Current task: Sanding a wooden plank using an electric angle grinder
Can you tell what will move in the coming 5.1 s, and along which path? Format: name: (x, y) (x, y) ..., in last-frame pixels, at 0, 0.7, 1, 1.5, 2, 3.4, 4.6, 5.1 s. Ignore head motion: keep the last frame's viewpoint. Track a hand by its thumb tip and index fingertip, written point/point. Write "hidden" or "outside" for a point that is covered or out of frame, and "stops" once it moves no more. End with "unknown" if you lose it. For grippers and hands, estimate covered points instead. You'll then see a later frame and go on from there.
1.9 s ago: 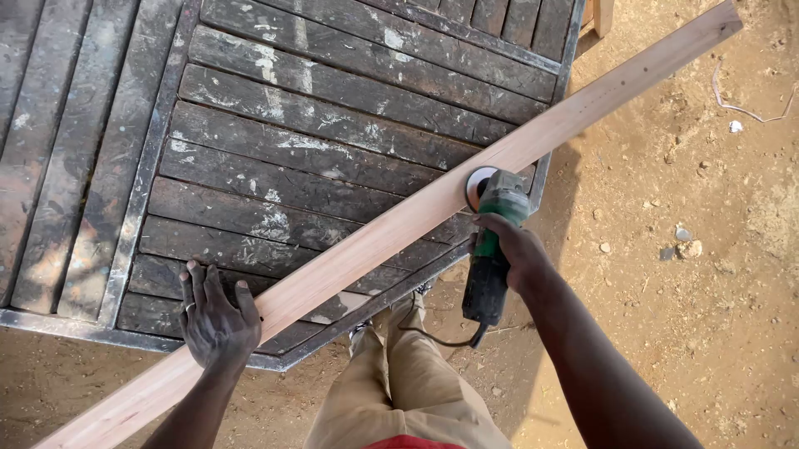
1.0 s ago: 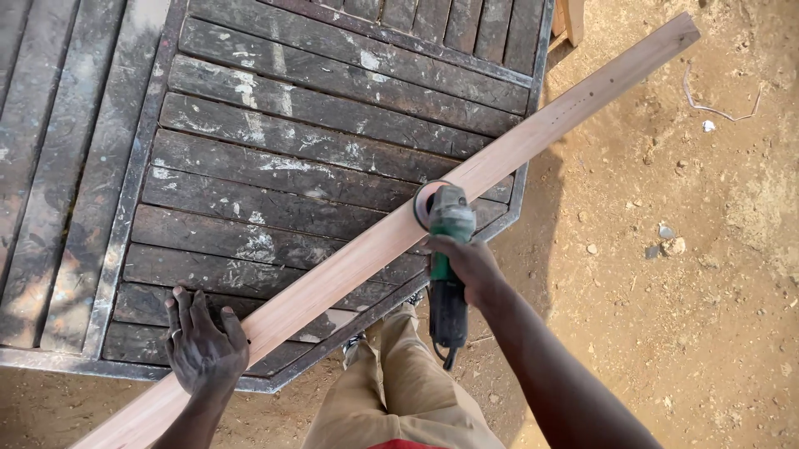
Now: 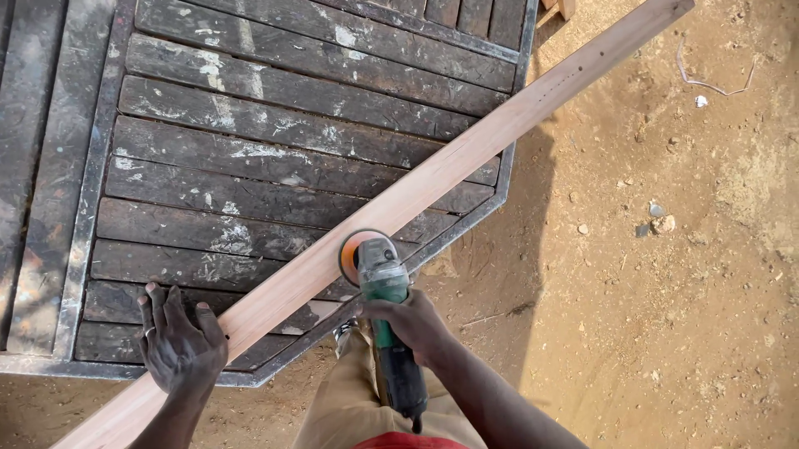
long pale wooden plank: (353, 238) (352, 240) (354, 234) (368, 225) (367, 224) (343, 248) (345, 247) (353, 244)
green and black corded angle grinder: (388, 318) (408, 289) (492, 200) (499, 218) (466, 250) (419, 296) (267, 412) (396, 285)
left hand: (200, 308)/(172, 288) (201, 309)/(175, 288) (200, 307)/(174, 288) (203, 304)/(179, 286) (204, 305)/(177, 286) (196, 312)/(170, 293) (134, 437)/(81, 422) (137, 433)/(82, 424)
right hand: (359, 316)/(366, 310) (379, 279)/(389, 282) (476, 177)/(479, 182) (480, 199)/(480, 203) (439, 240)/(443, 242) (395, 289)/(399, 287) (232, 423)/(242, 414) (368, 268)/(379, 268)

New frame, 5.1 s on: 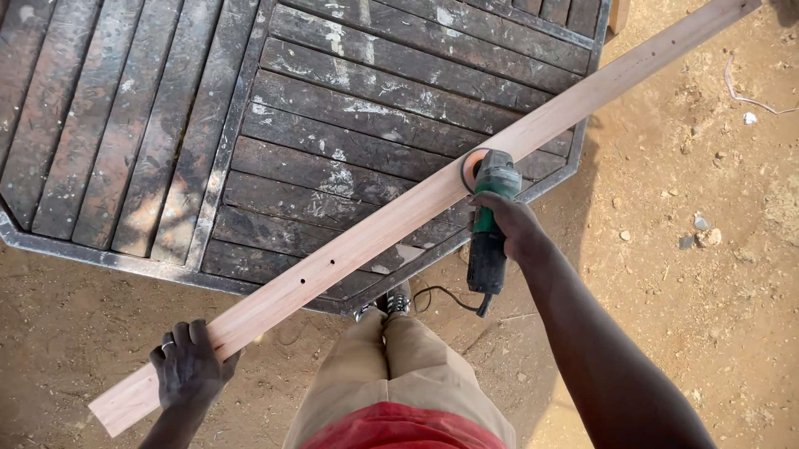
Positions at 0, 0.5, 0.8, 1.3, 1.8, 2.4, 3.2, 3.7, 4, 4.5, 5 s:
long pale wooden plank: (449, 186) (453, 184) (455, 181) (447, 186) (438, 193) (424, 204) (445, 193) (444, 195) (440, 196) (442, 197) (434, 199)
green and black corded angle grinder: (492, 220) (459, 261) (463, 257) (504, 193) (328, 307) (296, 311) (219, 394) (341, 310) (203, 401) (374, 289) outside
left hand: (239, 348)/(199, 331) (239, 357)/(195, 336) (238, 352)/(193, 338) (242, 353)/(195, 339) (240, 359)/(205, 319) (304, 329)/(288, 319) (232, 419)/(208, 401) (347, 334)/(326, 294) (219, 429)/(187, 418) (382, 314)/(362, 283) outside
right hand: (468, 202)/(476, 206) (438, 246)/(444, 246) (441, 243)/(447, 242) (494, 164)/(501, 175) (299, 282)/(313, 285) (260, 331)/(276, 304) (485, 185)/(526, 172) (486, 184)/(524, 169) (484, 187)/(526, 170) (485, 186)/(527, 167) (483, 184)/(527, 151)

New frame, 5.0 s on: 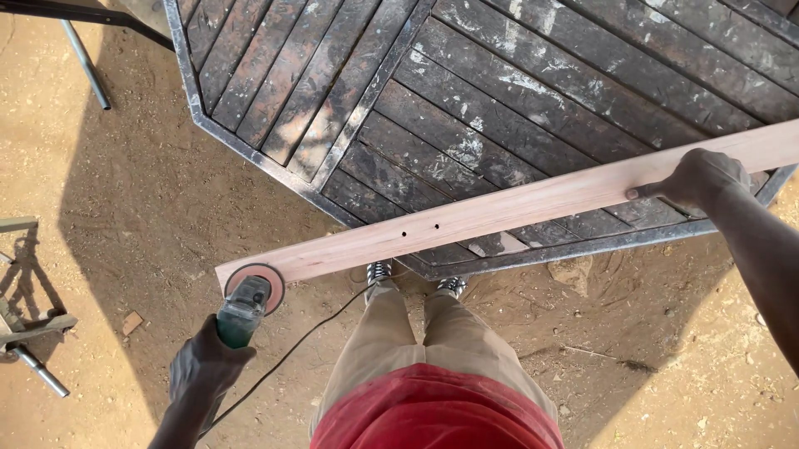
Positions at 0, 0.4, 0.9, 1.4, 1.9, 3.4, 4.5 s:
long pale wooden plank: (556, 196) (559, 193) (551, 194) (539, 199) (535, 201) (519, 204) (540, 202)
green and black corded angle grinder: (233, 327) (420, 271) (222, 346) (327, 308) (218, 313) (168, 325) (209, 337)
left hand: (250, 351)/(227, 333) (430, 294)/(408, 253) (239, 365)/(217, 353) (327, 332)/(320, 305) (218, 338)/(215, 311) (169, 357)/(163, 334) (217, 361)/(203, 344)
right hand: (621, 197)/(693, 176) (626, 197)/(688, 173) (592, 180)/(644, 137) (471, 243)/(482, 196) (469, 246)/(481, 196) (456, 246)/(465, 195) (465, 249)/(489, 192)

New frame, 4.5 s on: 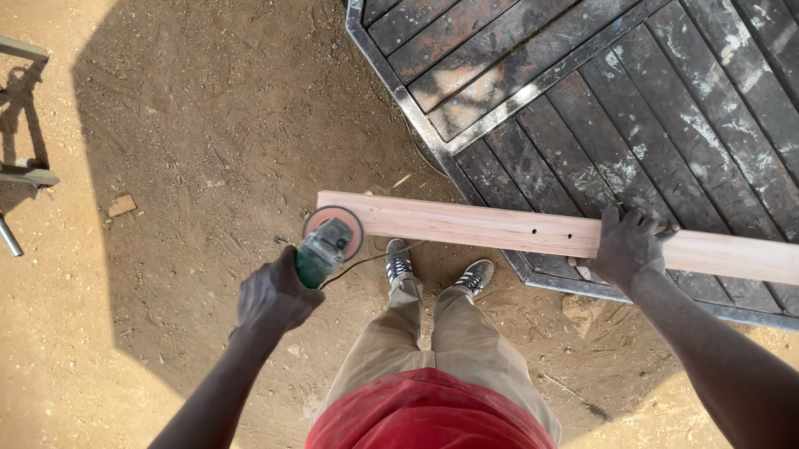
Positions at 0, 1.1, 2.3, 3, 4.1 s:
long pale wooden plank: (680, 251) (630, 273) (569, 258) (556, 248) (555, 252)
green and black corded angle grinder: (311, 266) (491, 252) (408, 236) (388, 220) (360, 215)
left hand: (316, 294)/(300, 271) (477, 319)/(470, 282) (252, 194)/(312, 194) (254, 189)/(316, 195) (254, 186)/(316, 195)
right hand: (564, 265)/(611, 220) (456, 255)/(484, 240) (384, 270)/(413, 234) (365, 254)/(395, 221) (341, 247)/(373, 214)

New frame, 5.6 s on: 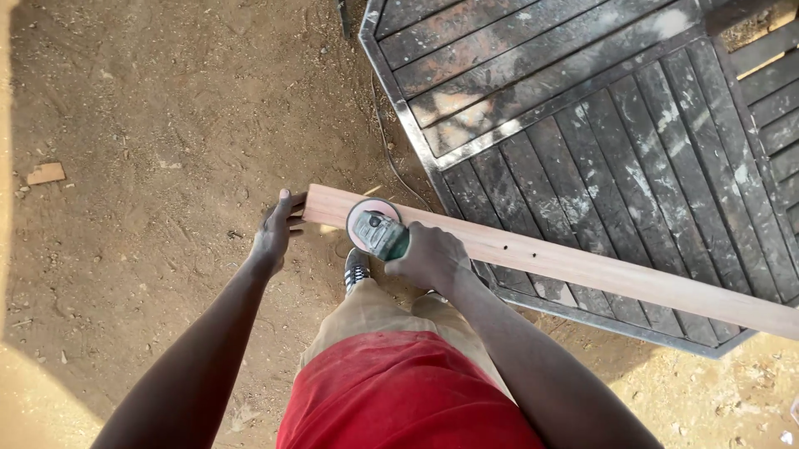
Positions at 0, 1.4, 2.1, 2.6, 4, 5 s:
long pale wooden plank: (605, 274) (636, 282) (629, 280) (609, 287) (607, 296) (546, 282)
green and black corded angle grinder: (398, 246) (608, 315) (614, 325) (719, 375) (502, 265) (443, 264)
left hand: (286, 189)/(307, 194) (462, 271)/(441, 229) (462, 272)/(470, 216) (470, 256)/(476, 239) (282, 184)/(289, 177) (239, 176)/(281, 179)
right hand: (383, 267)/(407, 240) (587, 335)/(602, 313) (594, 341)/(609, 326) (688, 369)/(703, 368) (471, 292)/(491, 269) (416, 293)/(445, 262)

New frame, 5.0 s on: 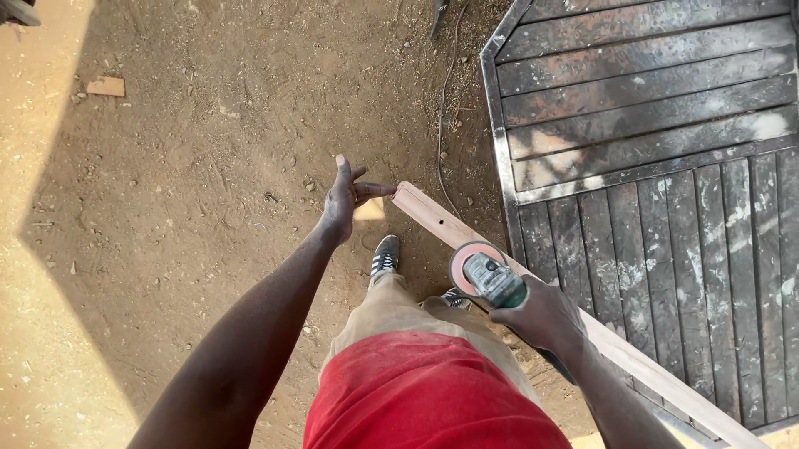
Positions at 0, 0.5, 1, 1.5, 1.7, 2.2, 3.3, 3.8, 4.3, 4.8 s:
long pale wooden plank: (605, 343) (604, 342) (599, 338) (610, 344) (611, 344) (614, 345) (621, 349) (625, 350) (623, 354) (607, 341)
green and black corded angle grinder: (511, 297) (480, 265) (455, 235) (528, 311) (472, 266) (651, 414) (595, 379) (521, 330) outside (614, 393)
left hand: (339, 157)/(365, 167) (343, 153)/(365, 165) (347, 154)/(362, 165) (402, 177)/(376, 154) (403, 182)/(379, 153) (401, 179)/(384, 160) (404, 165)/(402, 179) (436, 199)/(406, 175) (491, 300)/(513, 258) (485, 280)/(510, 248)
right hand: (481, 317)/(508, 294) (456, 284)/(483, 264) (430, 257)/(454, 242) (486, 324)/(519, 316) (447, 285)/(479, 267) (613, 403)/(638, 412) (559, 383)/(593, 375) (496, 342)/(521, 320) (666, 448)/outside (597, 400)/(599, 376)

